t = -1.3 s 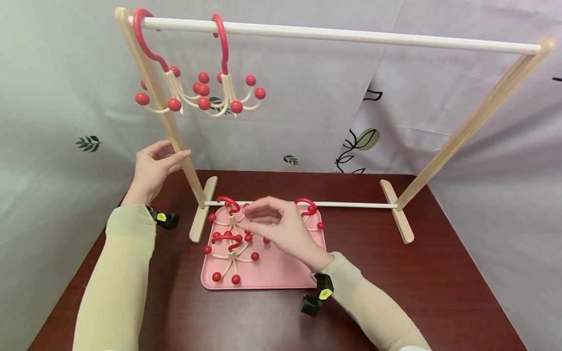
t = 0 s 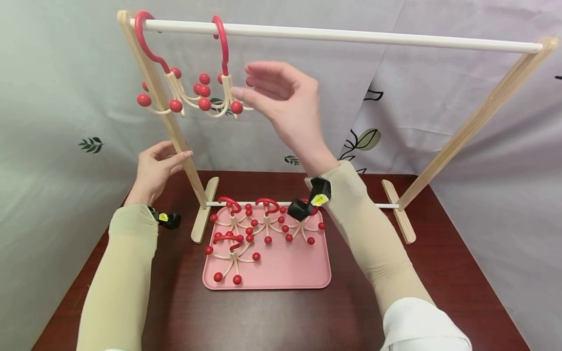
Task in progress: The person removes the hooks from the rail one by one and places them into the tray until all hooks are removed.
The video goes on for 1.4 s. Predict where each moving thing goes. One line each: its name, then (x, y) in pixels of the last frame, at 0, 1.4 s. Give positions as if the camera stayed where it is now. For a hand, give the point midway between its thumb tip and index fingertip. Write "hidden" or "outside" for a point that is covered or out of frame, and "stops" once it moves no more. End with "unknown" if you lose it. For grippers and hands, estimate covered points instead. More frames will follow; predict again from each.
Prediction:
red and cream multi-prong hook: (227, 81) (239, 73)
right hand: (235, 77) (232, 40)

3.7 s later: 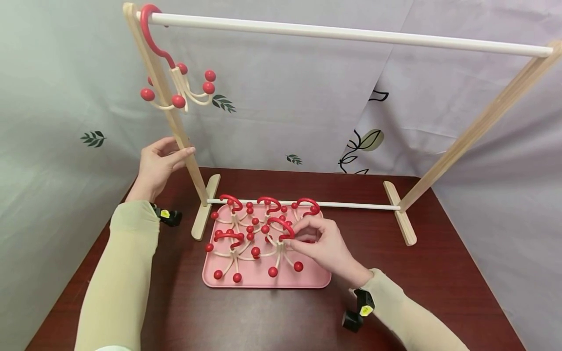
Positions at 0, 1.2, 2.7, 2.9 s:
red and cream multi-prong hook: (281, 246) (271, 256) stops
right hand: (284, 241) (274, 254) (225, 74) (199, 63)

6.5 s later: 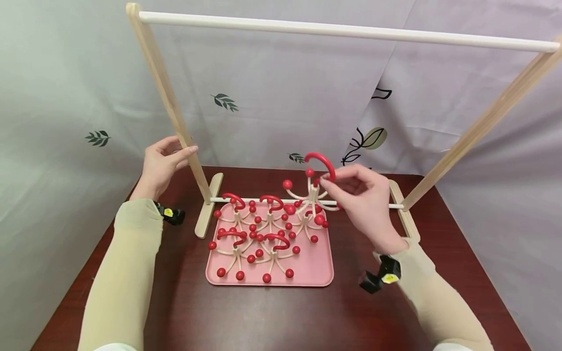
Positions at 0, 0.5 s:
red and cream multi-prong hook: (313, 193) (319, 237)
right hand: (323, 179) (328, 228)

